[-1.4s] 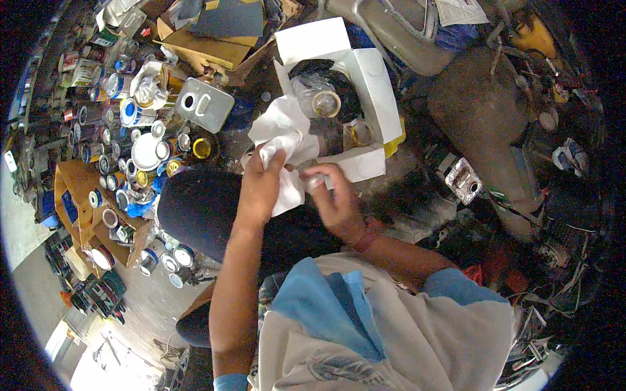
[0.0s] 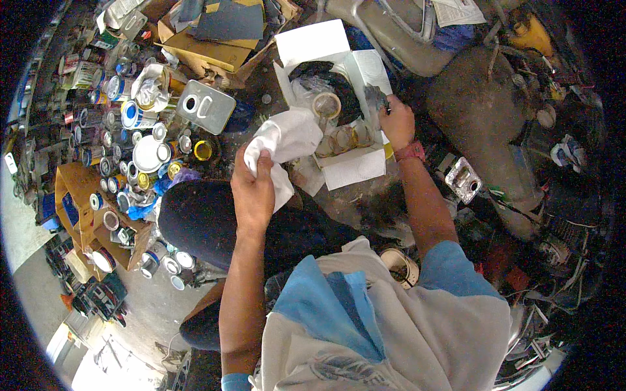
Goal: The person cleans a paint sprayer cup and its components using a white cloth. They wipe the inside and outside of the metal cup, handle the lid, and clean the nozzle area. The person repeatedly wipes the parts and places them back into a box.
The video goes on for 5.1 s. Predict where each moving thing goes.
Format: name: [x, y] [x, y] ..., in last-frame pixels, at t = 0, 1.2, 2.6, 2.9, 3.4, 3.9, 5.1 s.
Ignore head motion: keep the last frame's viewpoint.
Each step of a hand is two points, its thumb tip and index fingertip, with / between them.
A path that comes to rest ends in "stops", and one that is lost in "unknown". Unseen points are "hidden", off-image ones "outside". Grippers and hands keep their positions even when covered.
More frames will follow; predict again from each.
white cloth: [284, 145] [278, 137] [281, 147] [277, 149] [276, 149] [279, 151] [275, 160]
small dark grey pad: [375, 101] hidden [361, 111] stops
right hand: [383, 108]/[386, 98] [363, 115]/[364, 104] [334, 155]/[337, 148] [338, 153]/[341, 145] [340, 152]/[344, 144] [355, 157]/[358, 147] [376, 164]/[373, 160]

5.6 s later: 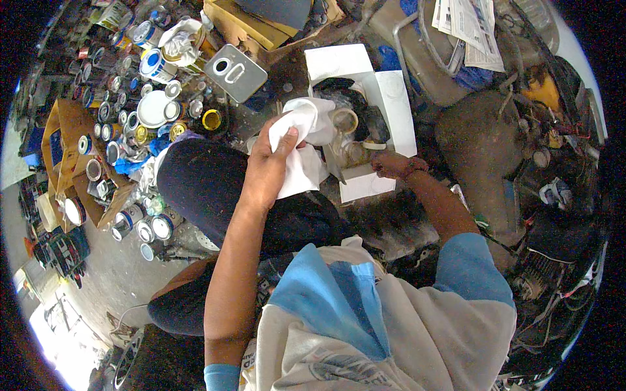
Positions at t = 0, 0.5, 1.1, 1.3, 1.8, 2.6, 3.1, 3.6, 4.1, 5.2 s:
white cloth: [301, 140] [302, 139] [355, 134] [377, 123] [384, 85] [314, 154] [245, 197] [241, 204] [244, 204] [303, 179]
thin metal blade: [357, 171] [358, 172] hidden hidden hidden hidden [341, 194] [310, 175] [245, 212] [291, 180]
left hand: [295, 126]/[294, 119] [297, 127]/[294, 117] [369, 187]/[368, 111] [346, 166]/[328, 103] [316, 108]/[320, 114] [322, 131]/[305, 83] [222, 204]/[239, 185] [220, 216]/[236, 182] [224, 223]/[234, 187] [284, 199]/[310, 174]
right hand: [380, 175]/[376, 170] [380, 164]/[376, 162] [395, 105]/[374, 109] [429, 92]/[422, 84] [469, 83]/[447, 91] [337, 173]/[324, 171] [339, 183]/[337, 144] [310, 194]/[297, 156] [277, 223]/[283, 213] [309, 198]/[313, 191]

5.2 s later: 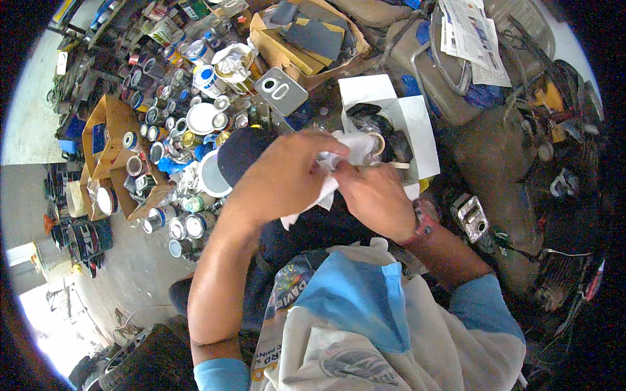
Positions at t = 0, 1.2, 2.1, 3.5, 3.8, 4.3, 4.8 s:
white cloth: [337, 161] [360, 143] [342, 151] [369, 109] [379, 96] [375, 122] [357, 159]
thin metal blade: [328, 166] [388, 82] [353, 155] [398, 41] [418, 26] [379, 36] [381, 139]
left hand: [323, 171]/[343, 153] [355, 155]/[362, 147] [330, 156]/[348, 136] [378, 146]/[368, 118] [383, 131]/[369, 90] [366, 157]/[391, 145] [361, 148]/[374, 127]
right hand: [341, 182]/[345, 178] [399, 94]/[390, 99] [374, 171]/[372, 159] [400, 61]/[397, 66] [417, 44]/[410, 48] [392, 52]/[393, 53] [403, 153]/[408, 148]

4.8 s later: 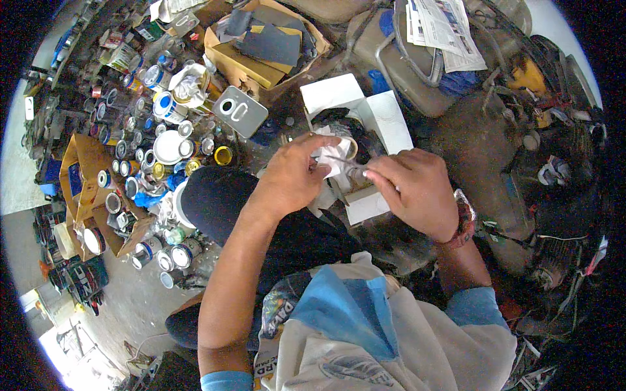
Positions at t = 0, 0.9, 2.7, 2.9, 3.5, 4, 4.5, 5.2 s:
white cloth: [331, 166] [316, 143] [365, 144] [366, 134] [371, 93] [416, 92] [291, 45] [109, 200]
paint spray gun with metal cup: [171, 280] [171, 280] [171, 280] [171, 280] [171, 280] [186, 267] [175, 288] [120, 222]
left hand: [327, 170]/[338, 146] [297, 159]/[313, 126] [138, 341]/[128, 328] outside [152, 367]/[150, 364] [206, 278]/[207, 282] [182, 291]/[189, 290] [123, 262]/[113, 259]
right hand: [371, 175]/[376, 169] [384, 183]/[383, 178] [398, 129]/[396, 119] [382, 114]/[385, 110] [373, 82]/[373, 75] [414, 93]/[423, 85] [341, 59]/[327, 34] [89, 227]/[82, 216]

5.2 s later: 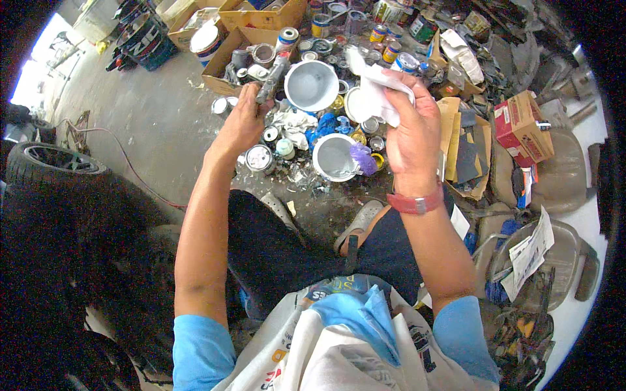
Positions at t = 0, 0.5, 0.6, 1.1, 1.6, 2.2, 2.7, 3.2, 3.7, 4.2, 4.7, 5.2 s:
white cloth: [377, 90] hidden hidden hidden [341, 102] [351, 104] [354, 84] [350, 99] [343, 94] [336, 88] [329, 95] [360, 95]
paint spray gun with metal cup: [301, 84] [335, 105] [333, 103] [333, 102] [322, 96] [330, 96] [334, 99] [329, 95] [337, 104] [324, 94] [323, 89] [335, 99]
left hand: [268, 103]/[260, 86] [287, 120]/[289, 100] [291, 118]/[292, 101] [293, 118]/[288, 104] [305, 112]/[284, 101] [300, 111]/[283, 99] [308, 110]/[290, 103] [299, 104]/[282, 101] [303, 112]/[292, 101] [302, 106]/[288, 99] [297, 105]/[282, 99] [300, 111]/[290, 103]
right hand: [388, 85]/[392, 71] [339, 151]/[344, 125] [340, 154]/[353, 133] [325, 153]/[332, 120] [343, 89]/[331, 90] [340, 122]/[343, 110] [353, 100]/[348, 91] [344, 116]/[346, 103] [359, 126]/[359, 121] [331, 91]/[331, 82] [306, 108]/[312, 98] [362, 124]/[358, 114]

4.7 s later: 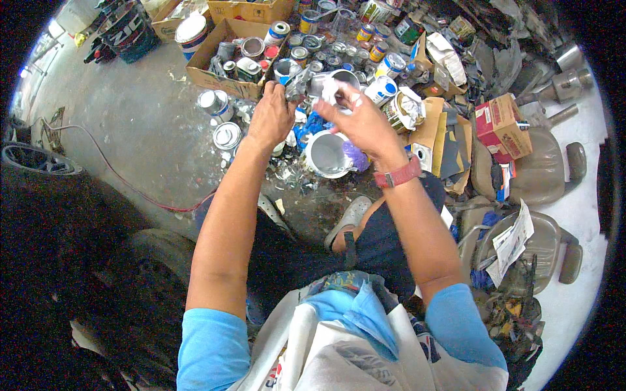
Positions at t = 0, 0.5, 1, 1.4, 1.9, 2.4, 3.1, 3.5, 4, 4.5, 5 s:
white cloth: [333, 91] [359, 93] [367, 94] [341, 97] [334, 115] [346, 101] [362, 111] [320, 70] [306, 64] [295, 64] [333, 67]
paint spray gun with metal cup: [319, 85] [331, 96] [329, 100] [331, 107] [322, 108] [344, 120] [331, 95] [307, 89] [285, 67] [276, 60] [286, 71]
left hand: [297, 100]/[282, 93] [301, 106]/[289, 97] [294, 110]/[286, 98] [300, 114]/[294, 101] [305, 118]/[299, 104] [303, 121]/[300, 105] [299, 101]/[288, 92] [291, 102]/[281, 113] [284, 91]/[275, 113] [281, 88]/[274, 106] [283, 89]/[278, 111]
right hand: [321, 103]/[322, 93] [365, 121]/[360, 112] [371, 91]/[379, 79] [344, 104]/[342, 97] [336, 96]/[343, 110] [350, 97]/[358, 109] [375, 93]/[353, 93] [346, 58]/[315, 58] [300, 100]/[315, 63] [283, 99]/[300, 59] [346, 66]/[347, 54]

